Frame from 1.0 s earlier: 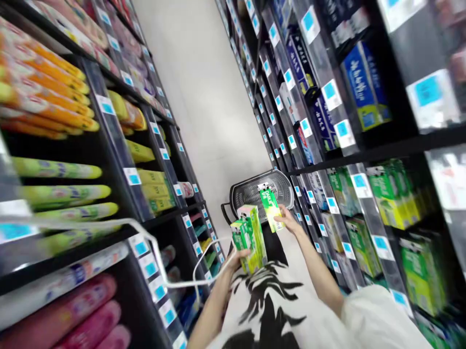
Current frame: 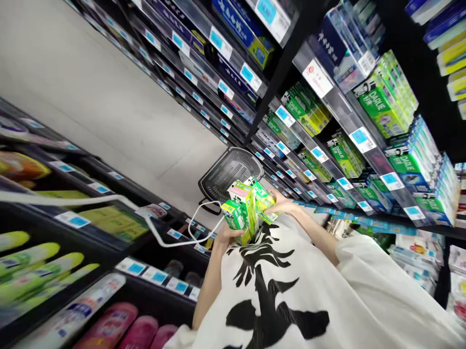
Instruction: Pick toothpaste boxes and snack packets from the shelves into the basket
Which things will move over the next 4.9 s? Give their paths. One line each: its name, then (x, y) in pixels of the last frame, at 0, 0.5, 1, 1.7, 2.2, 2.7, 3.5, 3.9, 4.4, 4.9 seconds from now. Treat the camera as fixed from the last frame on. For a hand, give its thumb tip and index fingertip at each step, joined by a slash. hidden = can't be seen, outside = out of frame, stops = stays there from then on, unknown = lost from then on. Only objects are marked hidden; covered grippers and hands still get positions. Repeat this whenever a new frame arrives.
green Darlie toothpaste box: (263, 199) (288, 192) (316, 191) (367, 164) (363, 149) (359, 135) (331, 154) (313, 119) (305, 96) (306, 97)
green Darlie toothpaste box: (236, 219) (255, 221) (279, 223) (279, 219) (278, 222) (276, 222) (267, 216) (271, 212) (264, 202) (259, 195)
green and pink Darlie toothpaste box: (246, 206) (271, 207) (301, 209) (298, 205) (293, 207) (291, 205) (281, 204) (283, 200) (264, 188) (253, 182)
right hand: (264, 214)/(264, 197) (290, 221)/(287, 204) (323, 196)/(326, 193) (363, 166)/(372, 165) unknown

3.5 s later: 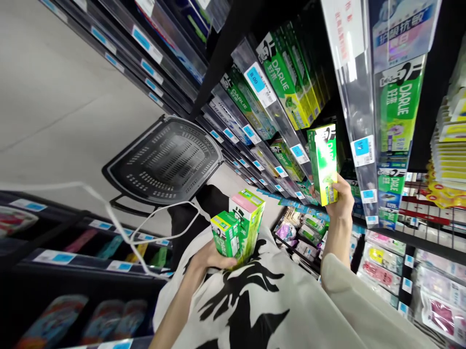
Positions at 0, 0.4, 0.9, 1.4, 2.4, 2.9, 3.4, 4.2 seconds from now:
green Darlie toothpaste box: (324, 165) (307, 106) (309, 57) (310, 61) hidden hidden hidden hidden
green Darlie toothpaste box: (226, 238) (233, 232) (222, 214) (214, 206) (314, 86) (314, 69) (312, 53) (320, 77)
green and pink Darlie toothpaste box: (248, 221) (251, 217) (223, 203) (203, 196) (211, 195) (217, 198) (218, 197) (294, 178)
left hand: (233, 265)/(246, 248) (234, 263)/(247, 243) (230, 220)/(226, 206) (214, 211)/(210, 197) (222, 206)/(214, 189) (227, 208)/(217, 188) (230, 207)/(221, 193) (263, 232)/(265, 216)
right hand: (334, 180)/(317, 171) (315, 135)/(328, 118) (304, 123)/(318, 94) (224, 231)/(227, 213) (315, 119)/(330, 106) (321, 102)/(327, 97) (314, 111)/(326, 92) (293, 195)/(298, 190)

